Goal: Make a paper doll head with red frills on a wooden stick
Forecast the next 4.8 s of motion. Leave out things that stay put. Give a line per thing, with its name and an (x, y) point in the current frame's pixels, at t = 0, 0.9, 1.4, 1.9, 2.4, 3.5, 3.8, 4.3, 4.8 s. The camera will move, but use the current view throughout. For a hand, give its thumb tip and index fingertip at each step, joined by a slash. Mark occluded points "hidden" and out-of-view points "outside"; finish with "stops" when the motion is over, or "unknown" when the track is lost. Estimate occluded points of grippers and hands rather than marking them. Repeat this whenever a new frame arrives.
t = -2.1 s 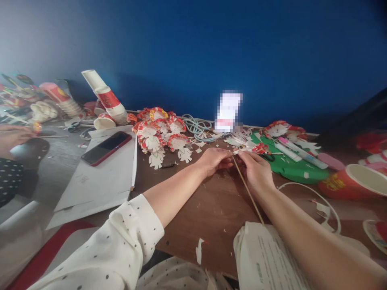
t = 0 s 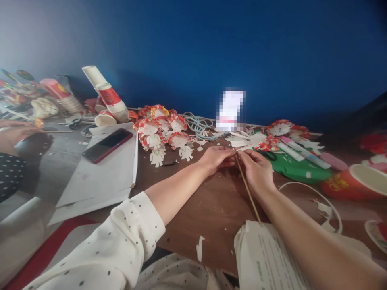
paper doll head with red frills and white strips: (261, 140) (259, 143) (261, 140) (264, 147) (244, 138) (249, 138) (248, 139) (232, 142) (228, 145)
left hand: (237, 151)/(236, 153) (235, 148)/(230, 153) (236, 147)/(231, 152) (239, 147)/(235, 154) (233, 148)/(232, 154) (235, 145)/(230, 150) (238, 143)/(229, 151) (236, 150)/(230, 152) (233, 153)/(229, 154)
right hand: (238, 151)/(237, 154) (232, 153)/(230, 149) (233, 153)/(232, 150) (235, 154)/(230, 153) (232, 158)/(230, 149) (229, 155)/(228, 148) (231, 154)/(227, 151) (233, 154)/(230, 149) (229, 157)/(226, 151)

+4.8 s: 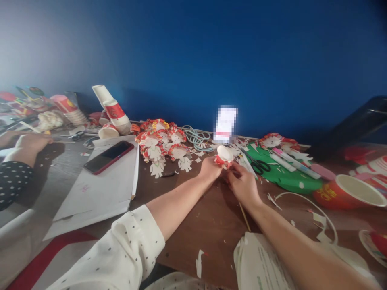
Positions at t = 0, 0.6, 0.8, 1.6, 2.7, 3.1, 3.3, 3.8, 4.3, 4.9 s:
paper doll head with red frills and white strips: (224, 156) (232, 155) (234, 152) (230, 155) (224, 157) (229, 158) (230, 158) (234, 153) (233, 154) (228, 158)
left hand: (229, 164)/(226, 165) (227, 158)/(226, 164) (229, 157)/(225, 164) (229, 161)/(229, 163) (228, 166)/(227, 165) (225, 162)/(226, 162) (226, 161)/(227, 162) (229, 160)/(225, 161) (227, 155)/(229, 160) (226, 161)/(227, 162)
right hand: (226, 168)/(223, 162) (225, 168)/(224, 166) (225, 167)/(223, 162) (229, 164)/(226, 161) (228, 169)/(223, 164) (225, 167)/(224, 162) (225, 168)/(226, 165) (226, 167)/(228, 164) (230, 165)/(232, 162) (229, 167)/(229, 162)

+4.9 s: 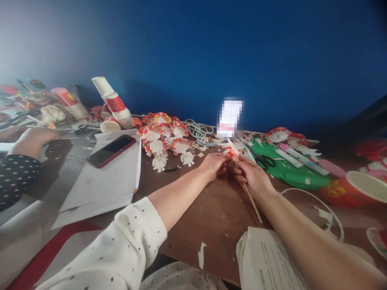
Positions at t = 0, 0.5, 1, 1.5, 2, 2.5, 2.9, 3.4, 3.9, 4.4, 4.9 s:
paper doll head with red frills and white strips: (232, 152) (237, 151) (241, 148) (242, 150) (251, 147) (253, 149) (237, 150) (241, 145) (244, 147) (245, 144) (246, 143)
left hand: (230, 155)/(231, 157) (233, 155)/(234, 158) (233, 155)/(232, 156) (237, 151)/(231, 157) (229, 154)/(227, 156) (225, 149)/(225, 152) (219, 146)/(221, 149) (232, 154)/(232, 157) (228, 152)/(229, 155) (228, 152)/(227, 154) (234, 150)/(231, 155)
right hand: (233, 162)/(233, 157) (231, 159)/(233, 158) (231, 161)/(232, 162) (231, 161)/(232, 160) (241, 158)/(244, 156) (240, 159)/(243, 155) (234, 161)/(233, 157) (232, 159)/(231, 153) stops

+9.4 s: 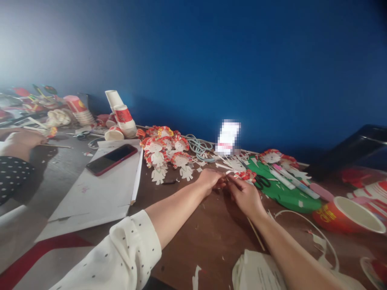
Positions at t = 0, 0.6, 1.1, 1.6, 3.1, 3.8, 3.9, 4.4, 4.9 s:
thin wooden stick: (247, 216) (244, 216) (246, 215) (247, 214) (242, 215) stops
paper doll head with red frills and white strips: (245, 175) (246, 176) (244, 175) (241, 173) (239, 171) (238, 171) (237, 171) (239, 172) (240, 173)
left hand: (226, 174)/(226, 176) (226, 173)/(224, 175) (227, 174)/(227, 177) (230, 172)/(227, 176) (229, 172)/(227, 176) (229, 170)/(226, 175) (229, 170)/(226, 175) (232, 170)/(228, 175) (234, 168)/(231, 176)

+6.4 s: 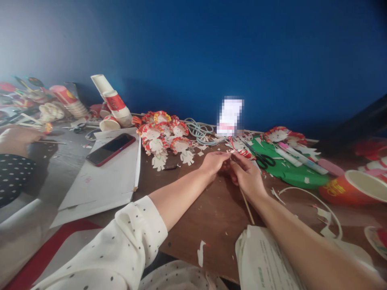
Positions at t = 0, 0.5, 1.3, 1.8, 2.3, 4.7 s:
paper doll head with red frills and white strips: (244, 151) (245, 152) (251, 154) (250, 146) (248, 148) (246, 146)
left hand: (231, 153)/(231, 157) (236, 150)/(230, 158) (235, 153)/(236, 154) (233, 153)/(232, 156) (234, 152)/(232, 154) (238, 150)/(235, 153)
right hand: (230, 161)/(229, 151) (231, 160)/(231, 151) (233, 159)/(231, 153) (232, 161)/(228, 162) (230, 159)/(228, 159) (232, 160)/(232, 159)

